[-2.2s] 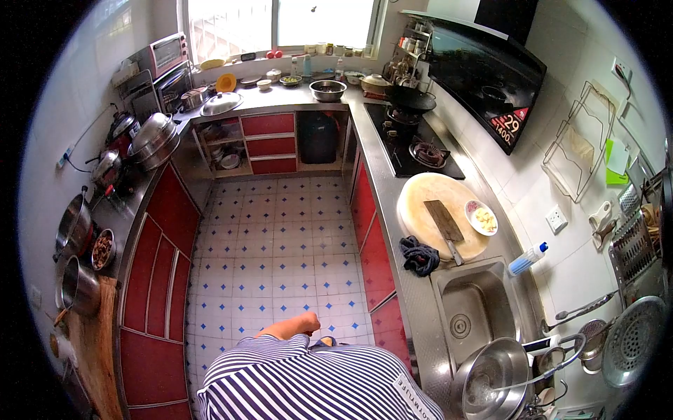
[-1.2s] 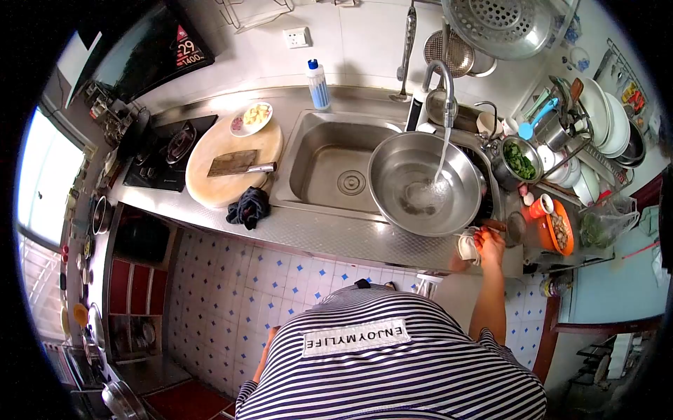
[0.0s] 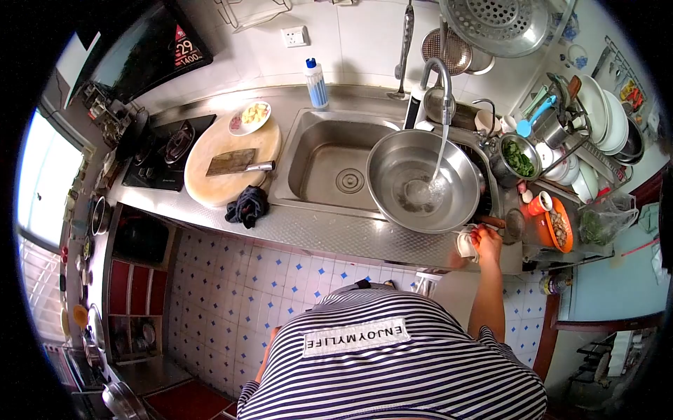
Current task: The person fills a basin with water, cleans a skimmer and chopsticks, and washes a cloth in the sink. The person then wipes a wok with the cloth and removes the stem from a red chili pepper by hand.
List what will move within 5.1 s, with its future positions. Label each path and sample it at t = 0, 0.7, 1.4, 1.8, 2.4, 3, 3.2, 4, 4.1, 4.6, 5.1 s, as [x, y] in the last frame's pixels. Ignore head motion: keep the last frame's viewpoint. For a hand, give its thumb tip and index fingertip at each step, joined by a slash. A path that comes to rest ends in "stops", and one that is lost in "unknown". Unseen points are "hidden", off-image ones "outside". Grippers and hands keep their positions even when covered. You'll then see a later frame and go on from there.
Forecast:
left hand: [289, 334]/[289, 337] [288, 335]/[289, 338] [284, 310]/[286, 312] [333, 199]/[331, 202] [374, 195]/[368, 194] [377, 189]/[368, 182] [377, 189]/[368, 184] stops
right hand: [480, 226]/[479, 226] [479, 226]/[478, 226] [473, 206]/[468, 210] [477, 186]/[478, 194] [476, 181]/[475, 185] unknown

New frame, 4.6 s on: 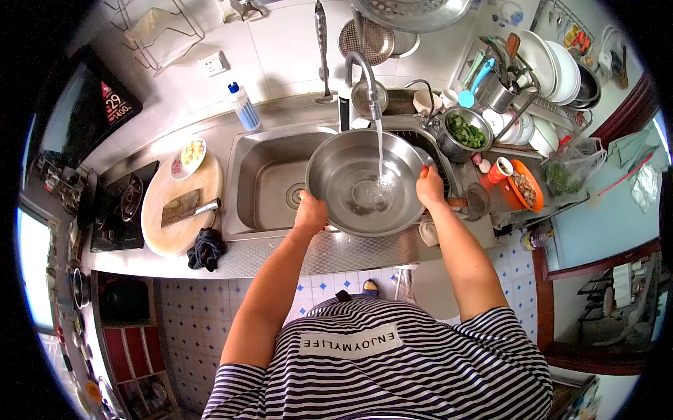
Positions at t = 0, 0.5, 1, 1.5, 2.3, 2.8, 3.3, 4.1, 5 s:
left hand: [323, 202]/[313, 200] [321, 202]/[310, 201] [324, 211]/[321, 211] [320, 203]/[311, 202] [319, 202]/[311, 201] [318, 202]/[309, 201] [321, 201]/[313, 201] [325, 204]/[313, 202] [325, 210]/[325, 210]

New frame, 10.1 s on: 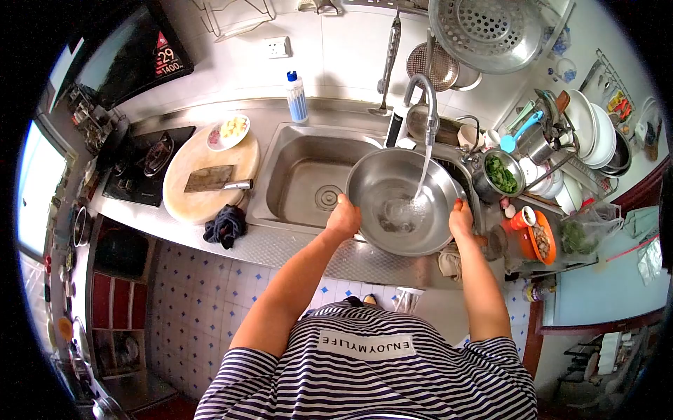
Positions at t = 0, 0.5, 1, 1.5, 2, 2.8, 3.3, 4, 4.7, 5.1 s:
left hand: [352, 223]/[350, 216] [357, 213]/[353, 214] [356, 209]/[347, 206] [358, 213]/[349, 210] [354, 219]/[346, 216] [350, 224]/[343, 221] [351, 224]/[342, 222] [352, 226]/[341, 221] [351, 242]/[344, 227] [348, 244]/[342, 228]
right hand: [459, 199]/[459, 200] [449, 156]/[445, 164] [419, 149]/[411, 157] [409, 151]/[404, 158] [408, 154]/[404, 164] [408, 154]/[403, 164] [419, 157]/[414, 165] [438, 169]/[435, 178] stops

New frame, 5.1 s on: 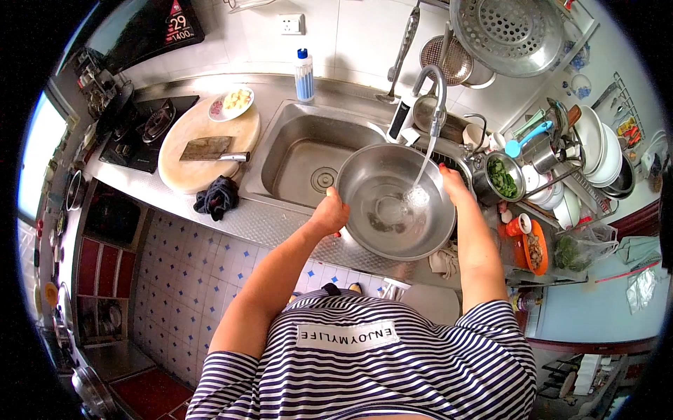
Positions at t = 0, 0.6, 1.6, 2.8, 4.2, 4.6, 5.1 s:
left hand: [340, 228]/[335, 211] [345, 223]/[337, 209] [345, 210]/[333, 203] [346, 213]/[336, 204] [345, 207]/[334, 202] [344, 207]/[334, 202] [341, 227]/[335, 213]

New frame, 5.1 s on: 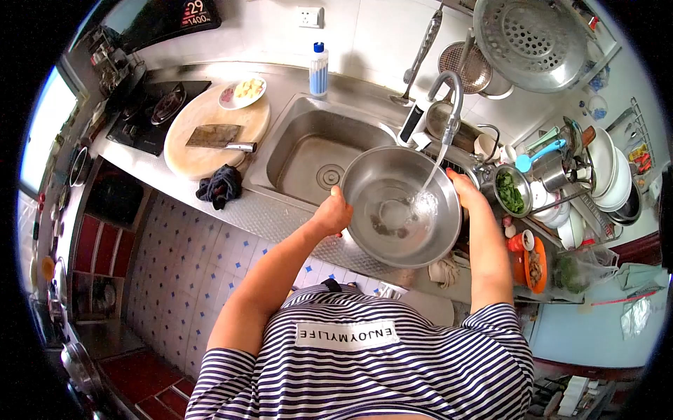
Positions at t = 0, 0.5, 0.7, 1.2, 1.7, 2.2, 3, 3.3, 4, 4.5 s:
large stainless steel basin: [401, 207] [400, 204] [401, 203] [400, 206] [378, 210] [200, 214] [60, 218] [55, 221] [60, 217] [52, 208]
left hand: [342, 227]/[338, 213] [346, 206]/[337, 203] [347, 207]/[337, 203] [344, 206]/[336, 206] [316, 211]/[311, 215] [145, 229]/[151, 232] [54, 240]/[58, 243] [50, 240]/[53, 243] [52, 234]/[55, 238] [51, 205]/[52, 207]
right hand: [447, 168]/[439, 179] [425, 138]/[415, 154] [427, 138]/[414, 151] [448, 172]/[450, 186] [438, 170]/[443, 183] [269, 141]/[279, 154] [71, 179]/[76, 177] [63, 188]/[66, 188] [70, 191]/[74, 189] [68, 156]/[70, 154]

